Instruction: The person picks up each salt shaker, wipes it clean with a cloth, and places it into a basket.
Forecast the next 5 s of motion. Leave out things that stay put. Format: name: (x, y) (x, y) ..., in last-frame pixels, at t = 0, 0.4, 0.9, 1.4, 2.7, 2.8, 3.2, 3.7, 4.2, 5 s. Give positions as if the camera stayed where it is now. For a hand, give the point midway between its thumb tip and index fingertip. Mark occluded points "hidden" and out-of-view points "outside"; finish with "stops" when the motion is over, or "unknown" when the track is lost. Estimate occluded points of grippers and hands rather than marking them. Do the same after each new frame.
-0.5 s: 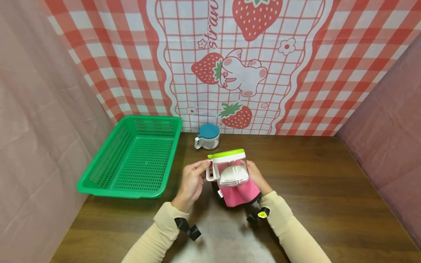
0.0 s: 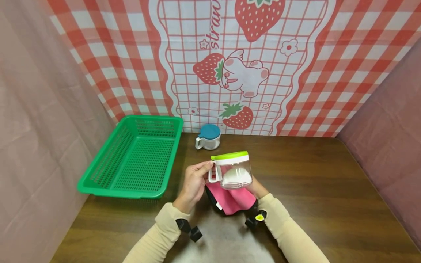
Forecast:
pink cleaning cloth: hidden hidden (254, 177) (257, 177) (259, 177) (259, 177) (258, 179) (262, 179) (265, 172) (261, 171)

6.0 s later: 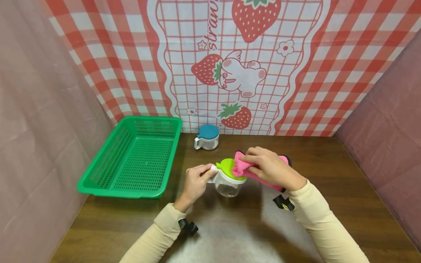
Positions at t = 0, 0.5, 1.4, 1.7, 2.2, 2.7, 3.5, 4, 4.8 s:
pink cleaning cloth: (255, 172) (248, 169) (247, 167) (249, 167) (254, 169) (256, 172) (255, 174) (252, 174) (246, 174)
right hand: (244, 164) (236, 162) (236, 156) (240, 157) (243, 157) (246, 159) (244, 163) (240, 164) (235, 163)

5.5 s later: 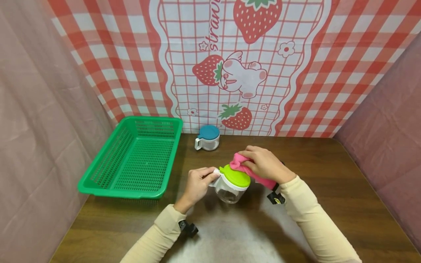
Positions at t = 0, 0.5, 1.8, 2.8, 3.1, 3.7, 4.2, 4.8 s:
clear salt shaker with green lid: (232, 185) (229, 180) (227, 181) (230, 185) (231, 187) (232, 188) (229, 183) (222, 176)
pink cleaning cloth: (253, 172) (257, 174) (253, 176) (248, 177) (247, 177) (255, 176) (258, 178) (257, 179)
left hand: (223, 171) (220, 168) (219, 169) (223, 172) (224, 174) (224, 174) (220, 170) (214, 166)

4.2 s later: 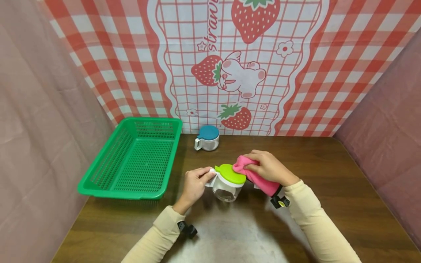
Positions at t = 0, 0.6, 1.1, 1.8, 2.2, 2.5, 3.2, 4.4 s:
clear salt shaker with green lid: (228, 183) (222, 176) (221, 172) (221, 171) (221, 171) (220, 170) (218, 170) (218, 164)
pink cleaning cloth: (257, 178) (256, 179) (255, 179) (254, 179) (252, 180) (253, 183) (257, 187) (264, 188)
left hand: (219, 171) (213, 166) (210, 164) (210, 163) (210, 163) (208, 163) (207, 163) (205, 156)
right hand: (245, 164) (246, 162) (245, 163) (244, 163) (244, 164) (244, 167) (247, 171) (254, 171)

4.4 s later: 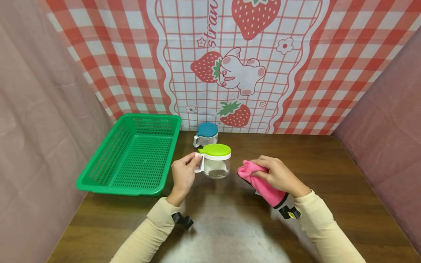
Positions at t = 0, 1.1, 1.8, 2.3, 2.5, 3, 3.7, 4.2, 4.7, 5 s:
clear salt shaker with green lid: (216, 161) (204, 140) (187, 130) (173, 124) (169, 123) (159, 123) (150, 125) (146, 128) (142, 131) (142, 133)
pink cleaning cloth: (262, 185) (272, 186) (274, 189) stops
left hand: (204, 153) (191, 130) (175, 120) (162, 116) (158, 115) (149, 116) (142, 120) (137, 123) (133, 125) (134, 126)
right hand: (253, 169) (263, 170) (264, 172) stops

